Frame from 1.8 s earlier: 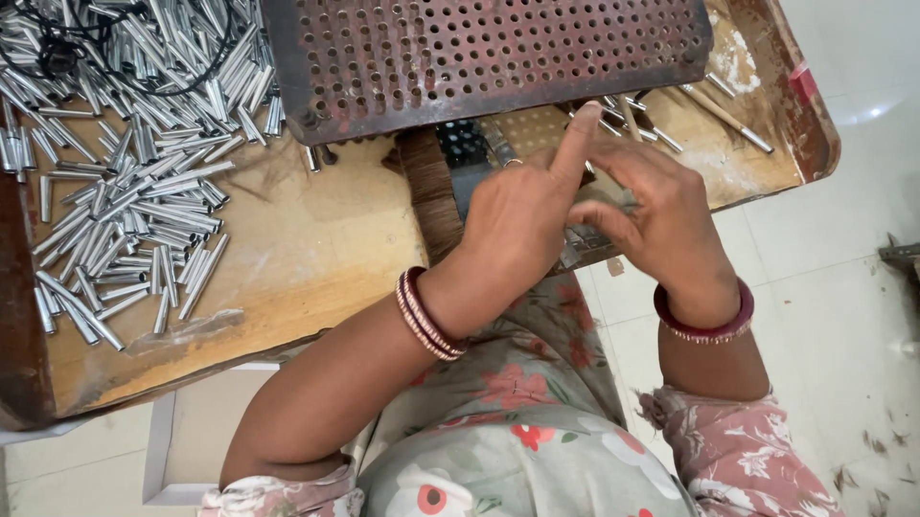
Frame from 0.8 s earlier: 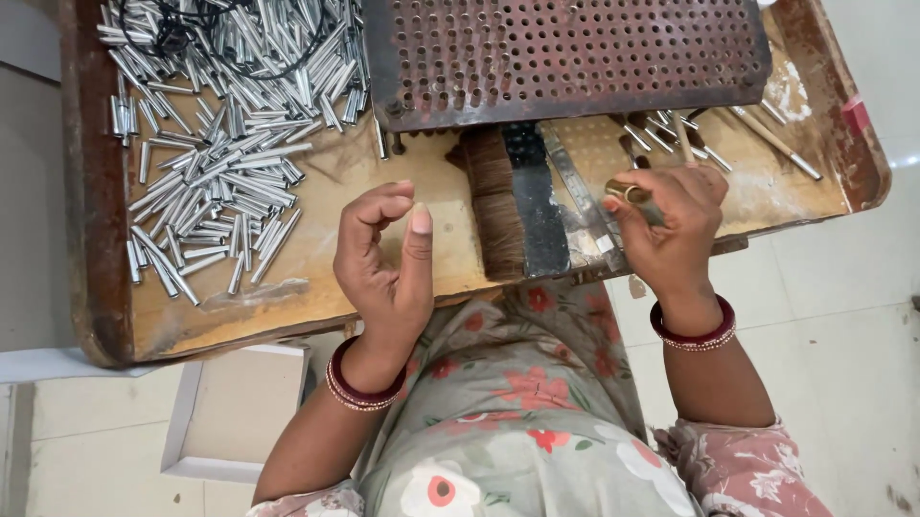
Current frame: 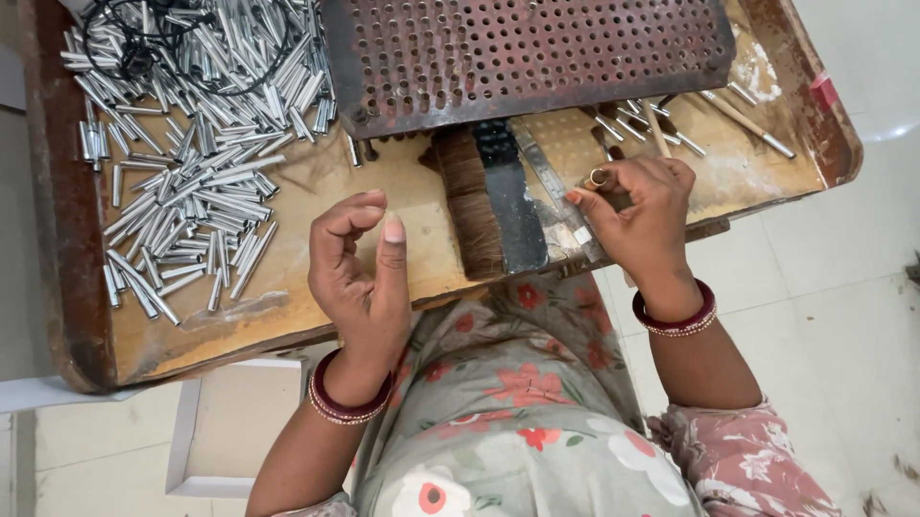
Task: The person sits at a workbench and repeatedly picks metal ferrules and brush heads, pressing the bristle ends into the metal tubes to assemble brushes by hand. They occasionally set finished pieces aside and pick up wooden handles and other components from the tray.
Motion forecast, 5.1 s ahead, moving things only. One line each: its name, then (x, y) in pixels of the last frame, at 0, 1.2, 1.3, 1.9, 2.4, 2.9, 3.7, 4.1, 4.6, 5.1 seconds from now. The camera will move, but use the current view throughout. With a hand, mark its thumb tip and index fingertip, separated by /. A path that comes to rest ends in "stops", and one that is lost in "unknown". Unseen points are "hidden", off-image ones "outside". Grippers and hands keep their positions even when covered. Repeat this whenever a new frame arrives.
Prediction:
small brass tube: (601, 178) (579, 182) stops
silver metal ferrule: hidden hidden hidden hidden hidden (541, 277) (553, 303) (544, 303) (547, 308) (549, 247)
tuft of brown bristles: hidden (579, 268) (592, 273) (610, 263) (614, 249) hidden hidden (571, 301) (514, 309) hidden
left hand: (395, 227)/(376, 216) (562, 260)/(561, 274) (562, 264)/(562, 274) (382, 209)/(390, 191) (239, 155)/(240, 136) (511, 287)/(521, 263) (515, 305)/(533, 286) (521, 302)/(522, 291) (535, 319)/(529, 302) (420, 224)/(421, 190)
right hand: (570, 196)/(599, 184) (603, 269)/(592, 260) (607, 291)/(588, 248) (615, 265)/(618, 251) (620, 255)/(625, 244) (604, 282)/(594, 261) (561, 310)/(577, 293) (583, 324)/(600, 284) (572, 403)/(565, 270) (579, 258)/(582, 245)

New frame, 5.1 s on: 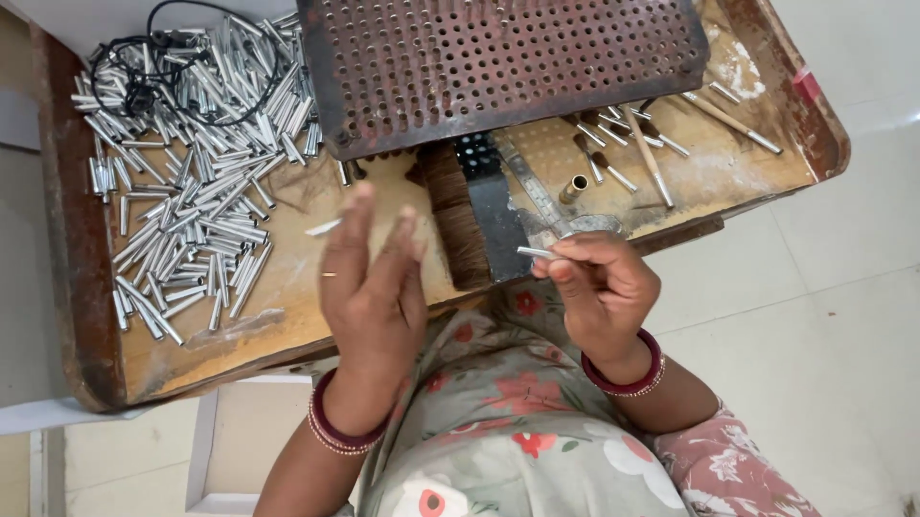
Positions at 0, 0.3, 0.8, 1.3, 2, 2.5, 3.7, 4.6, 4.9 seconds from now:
silver metal ferrule: (538, 253) (478, 262) (424, 250) (443, 259) (532, 319) (537, 326) (591, 303) hidden hidden
wooden stick with metal tip: (648, 155) (648, 155) (664, 197) (537, 286) (648, 165) stops
tuft of brown bristles: hidden hidden hidden (419, 248) (517, 312) hidden (585, 284) hidden hidden
left hand: (409, 236)/(406, 203) (477, 273)/(477, 255) (420, 259)/(422, 247) (441, 267)/(446, 260) (525, 333)/(529, 309) (505, 315)/(511, 309) (567, 341)/(553, 290) (571, 330)/(547, 326) (423, 235)/(408, 223)
right hand: (567, 262)/(571, 249) (577, 208)/(590, 183) (701, 251)/(709, 245) (582, 308)/(594, 298) (546, 327)/(558, 296) (540, 337)/(549, 313) (588, 311)/(605, 298) (638, 194)/(637, 180) (805, 91)/(786, 63)

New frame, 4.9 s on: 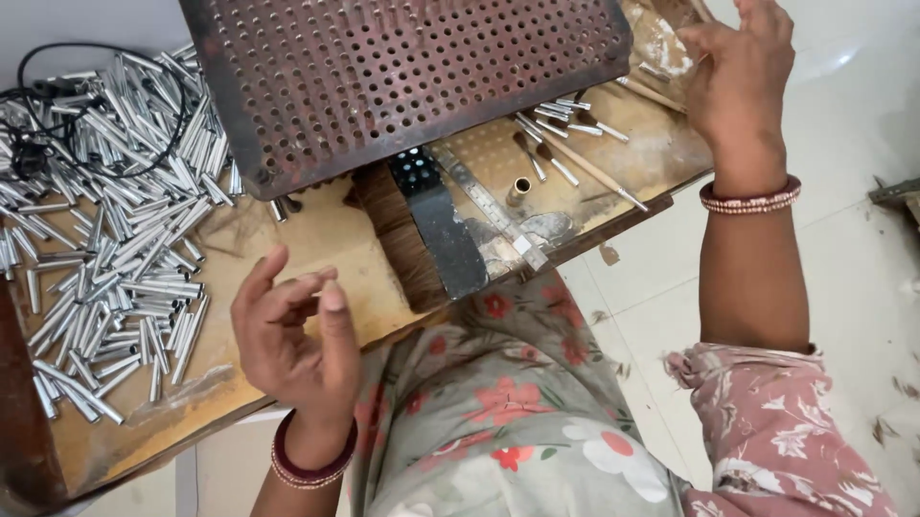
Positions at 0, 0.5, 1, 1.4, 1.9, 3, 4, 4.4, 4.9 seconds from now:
tuft of brown bristles: hidden hidden hidden hidden hidden hidden (451, 278) (467, 299) (527, 180)
left hand: (342, 290)/(322, 282) (328, 283)/(316, 275) (322, 282)/(309, 276) (318, 280)/(302, 273) (405, 308)/(362, 238) (343, 304)/(282, 267) (404, 311)/(378, 283) (443, 305)/(446, 314) (510, 316)/(477, 263)
right hand: (711, 67)/(689, 40) (670, 83)/(653, 33) (663, 62)/(653, 39) (404, 216)/(404, 208) (424, 291)/(438, 285) (414, 283)/(413, 269) (459, 273)/(463, 261) (470, 318)/(470, 272) (537, 172)/(544, 175)

